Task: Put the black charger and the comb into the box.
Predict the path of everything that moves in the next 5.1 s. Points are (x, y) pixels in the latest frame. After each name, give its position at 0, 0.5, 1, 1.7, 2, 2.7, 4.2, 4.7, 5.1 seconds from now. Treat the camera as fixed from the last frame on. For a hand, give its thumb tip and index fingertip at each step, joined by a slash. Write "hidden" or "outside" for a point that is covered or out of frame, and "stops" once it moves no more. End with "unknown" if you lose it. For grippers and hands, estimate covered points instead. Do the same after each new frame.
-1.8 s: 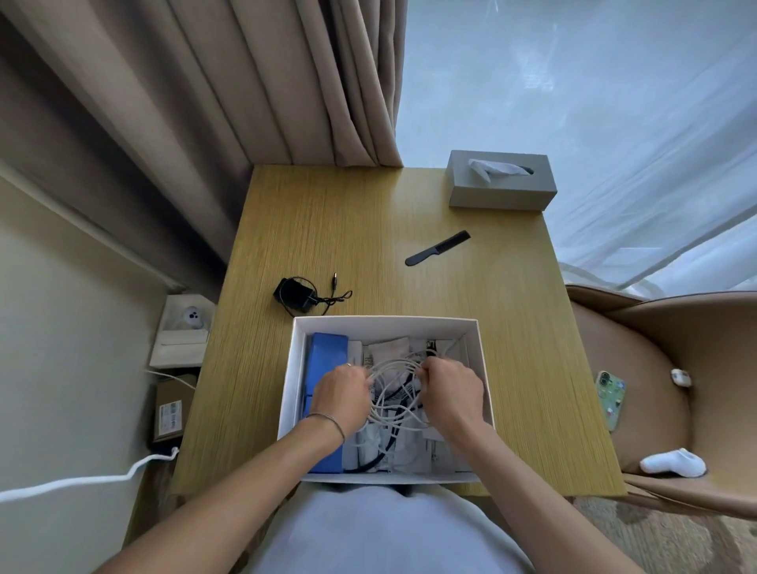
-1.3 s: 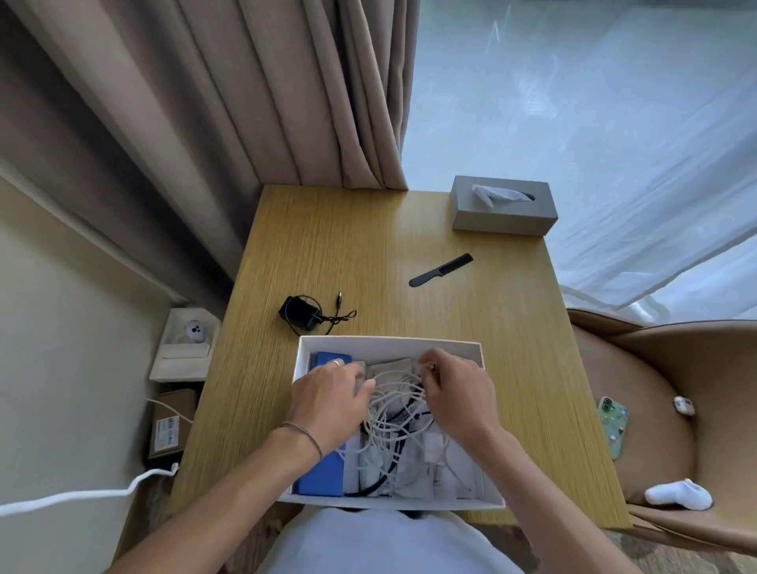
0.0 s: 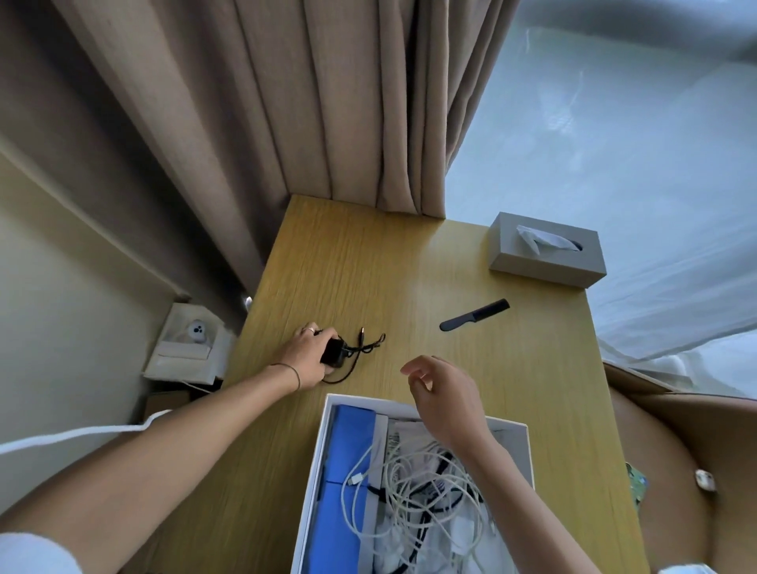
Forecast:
black charger with cord: (334, 352) (346, 325) (359, 356) (416, 353) (409, 375) (430, 475) (457, 570) stops
left hand: (330, 367)/(336, 342) (362, 337)/(355, 320) (376, 355)/(366, 343) (415, 367)/(420, 353) (418, 387)/(391, 370) (425, 504)/(431, 442) (391, 371)/(400, 375) (385, 369)/(391, 380) (385, 370)/(388, 383)
right hand: (418, 375)/(401, 369) (362, 373)/(358, 357) (400, 375)/(399, 394) (424, 392)/(411, 422) (416, 434)/(407, 462) (435, 483)/(423, 430) (495, 389)/(484, 391) (469, 329)/(458, 322) (450, 328)/(451, 315)

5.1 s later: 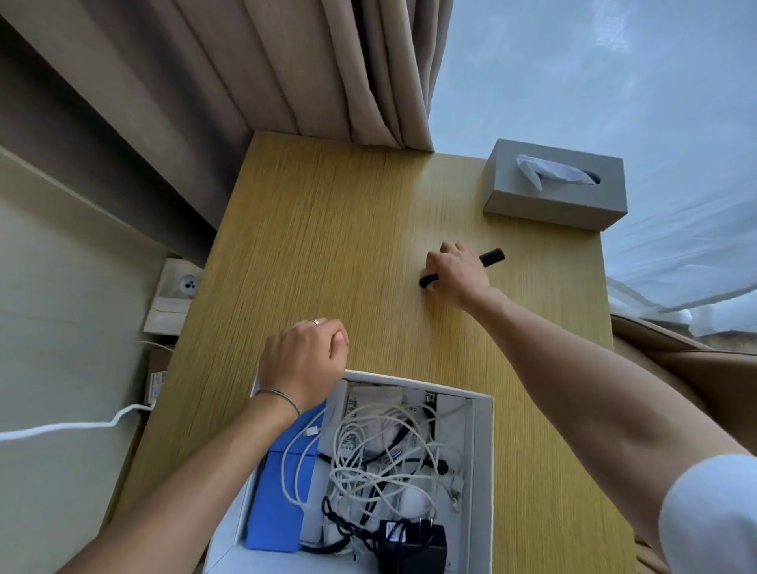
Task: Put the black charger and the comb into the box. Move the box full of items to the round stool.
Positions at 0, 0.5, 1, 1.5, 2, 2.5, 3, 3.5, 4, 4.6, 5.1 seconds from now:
black comb: (462, 267) (472, 301) (446, 266) (400, 428) (369, 435) (374, 442) stops
white cardboard box: (357, 479) (357, 479) (357, 479) (357, 479) (357, 479) (354, 476) (355, 463) (363, 465) outside outside outside
left hand: (332, 333)/(339, 347) (332, 332)/(339, 349) (332, 333)/(335, 351) (333, 336)/(330, 357) (326, 338)/(330, 356) (241, 404)/(221, 424) (238, 439)/(207, 476) (242, 421)/(211, 458) (281, 487)/(240, 519) outside outside
right hand: (428, 282)/(431, 267) (429, 284)/(426, 278) (443, 265)/(434, 264) (466, 366)/(469, 370) (444, 430)/(431, 422) (449, 460)/(472, 504) (476, 485)/(497, 539) (486, 528)/outside outside outside unknown

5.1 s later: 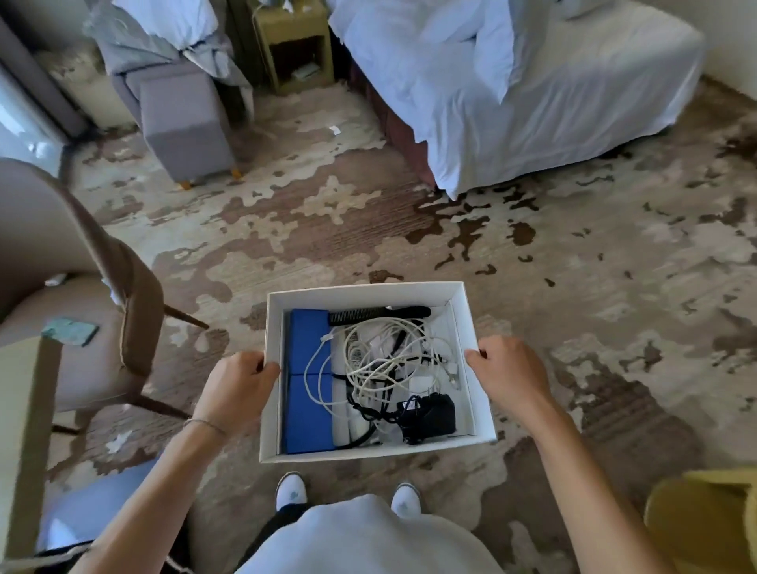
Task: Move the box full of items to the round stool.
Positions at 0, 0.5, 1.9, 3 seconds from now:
white cardboard box: (374, 370) (556, 395) outside outside
left hand: (270, 364)/(254, 392) (482, 347)/(463, 362) outside outside
right hand: (473, 351)/(493, 369) (703, 440)/(737, 473) outside outside

